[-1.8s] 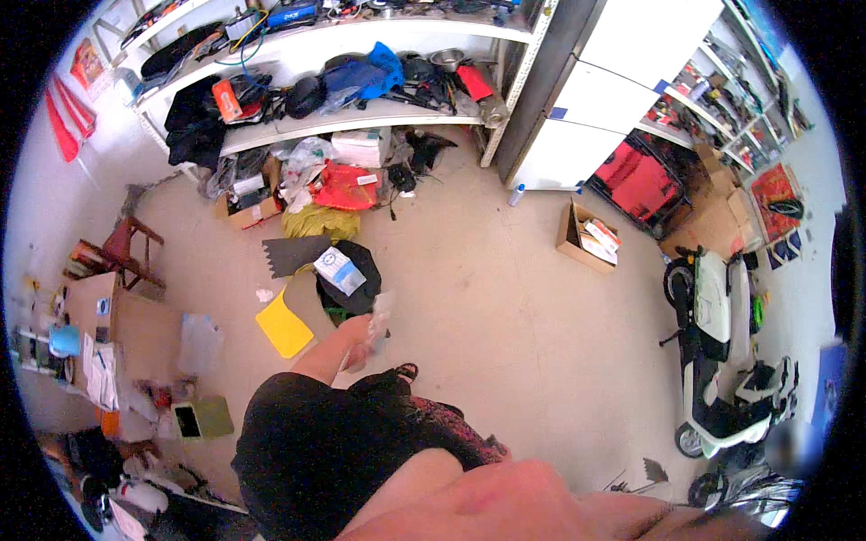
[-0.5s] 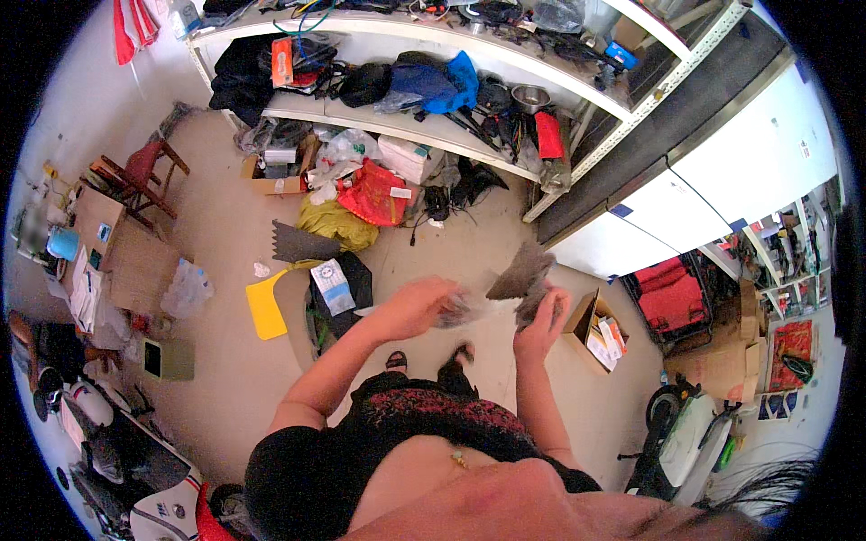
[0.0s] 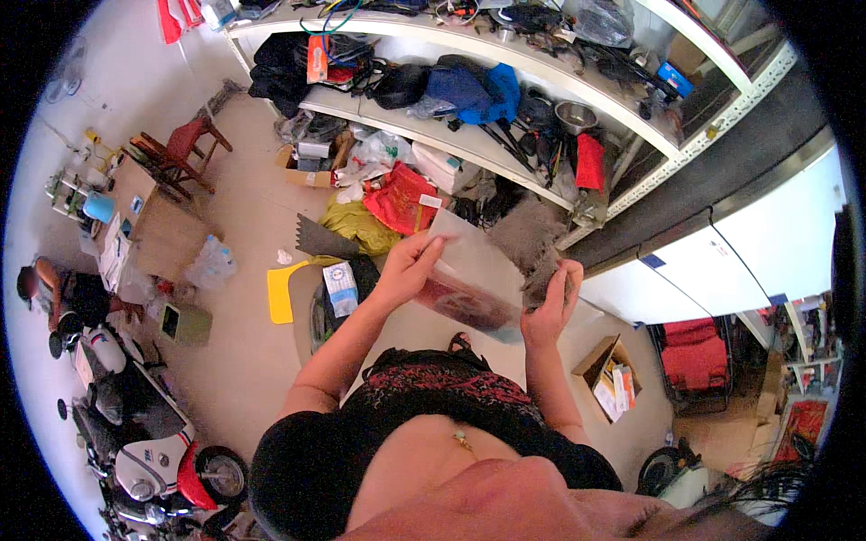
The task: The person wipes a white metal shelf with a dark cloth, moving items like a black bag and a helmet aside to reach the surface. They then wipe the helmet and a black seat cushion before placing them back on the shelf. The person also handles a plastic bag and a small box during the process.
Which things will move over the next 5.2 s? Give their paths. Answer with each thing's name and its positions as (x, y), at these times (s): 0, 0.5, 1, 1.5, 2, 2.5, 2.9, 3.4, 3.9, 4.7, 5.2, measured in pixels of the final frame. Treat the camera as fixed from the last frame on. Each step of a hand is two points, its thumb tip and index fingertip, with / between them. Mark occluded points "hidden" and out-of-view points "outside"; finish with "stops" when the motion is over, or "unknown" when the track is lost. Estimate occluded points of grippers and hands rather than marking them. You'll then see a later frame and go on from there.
dark gray cloth: (532, 243) (476, 212) (456, 170) (481, 199) (536, 228) (557, 208) (505, 257) (567, 256) (500, 153) hidden hidden
clear plastic bag with red and white papers: (471, 281) (492, 243) (466, 208) (429, 223) (439, 217) (466, 177) (429, 215) (458, 204) (507, 226) (473, 231) (430, 276)
left hand: (440, 244)/(451, 238) (472, 240)/(479, 234) (448, 184)/(462, 168) (427, 156)/(445, 152) (393, 117)/(414, 115) (403, 94)/(404, 86) (352, 140)/(391, 133) (405, 147)/(417, 146) (465, 173)/(480, 159) (466, 287)/(500, 277) (376, 245)/(379, 237)
right hand: (539, 277)/(550, 261) (487, 202)/(487, 195) (455, 179)/(464, 151) (472, 212)/(477, 181) (533, 238)/(533, 210) (556, 218)/(560, 192) (512, 266)/(498, 263) (561, 264)/(573, 244) (499, 170)/(509, 141) (516, 223)/(491, 221) (459, 264)/(451, 266)

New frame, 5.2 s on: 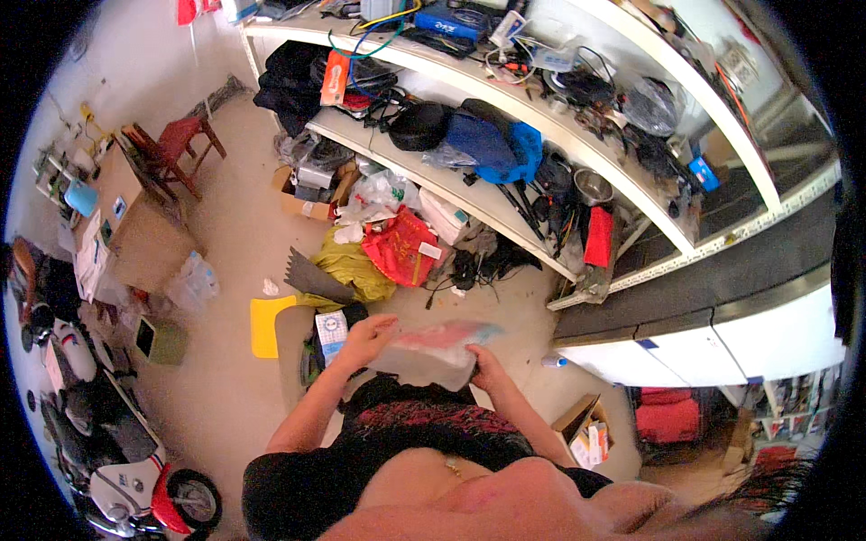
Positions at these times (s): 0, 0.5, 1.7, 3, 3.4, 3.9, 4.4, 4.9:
dark gray cloth: hidden hidden (482, 356) (448, 330) (487, 334) (466, 343) (435, 283) (469, 226)
clear plastic bag with red and white papers: (433, 346) (491, 188) (466, 129) stops
small white and blue box: (332, 335) (332, 335) (338, 333) (414, 277) (436, 292) (424, 316) (407, 238) (424, 147)
left hand: (395, 333)/(397, 321) (381, 326)/(380, 321) (346, 340)/(329, 348) (417, 309)/(399, 279) (387, 277)/(395, 261) (370, 307)/(373, 320) (379, 256)/(408, 262) (403, 182)/(414, 189)
right hand: (469, 345)/(459, 344) (509, 182)/(500, 187) (476, 354)/(479, 351) (445, 307)/(444, 305) (478, 326)/(478, 322) (452, 326)/(452, 321) (423, 285)/(425, 284) (462, 229)/(461, 221)

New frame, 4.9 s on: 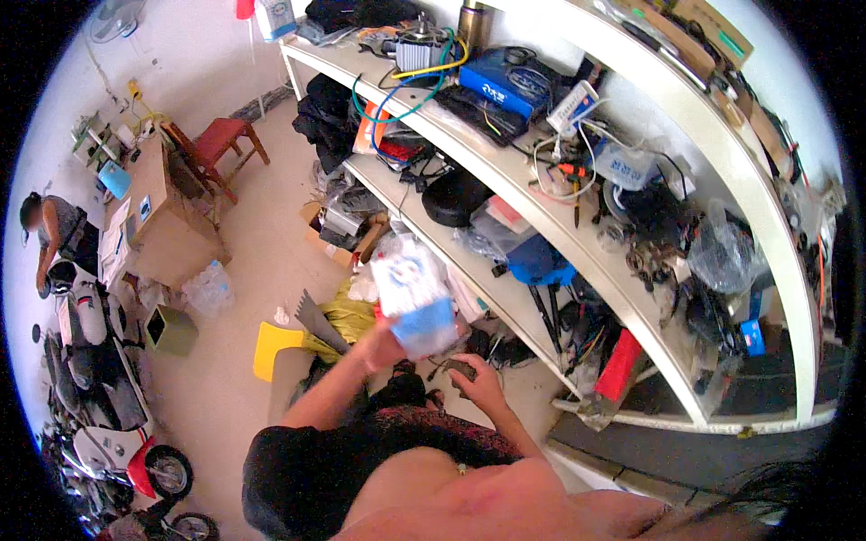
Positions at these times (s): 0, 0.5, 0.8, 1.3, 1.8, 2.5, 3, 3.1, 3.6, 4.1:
dark gray cloth: (460, 369) (480, 342) (479, 339) (471, 353) (477, 367) (478, 414) (449, 394) (454, 387) (471, 403) (499, 391)
small white and blue box: (414, 298) (336, 43) (364, 44) (381, 46) (419, 67) stops
left hand: (393, 315)/(412, 312) (329, 67)/(339, 75) (378, 70)/(349, 60) (367, 69)/(350, 67) (417, 313)/(419, 318) (464, 401)/(471, 394) (436, 390)/(433, 387) (438, 383)/(434, 379) (475, 398)/(472, 392) (496, 394)/(492, 385)
right hand: (451, 373)/(455, 361) (471, 338)/(475, 332) (471, 335)/(477, 330) (465, 346)/(471, 341) (472, 368)/(487, 359) (492, 417)/(490, 414) (464, 405)/(465, 399) (464, 402)/(468, 395) (452, 403)/(467, 390) (497, 403)/(488, 392)

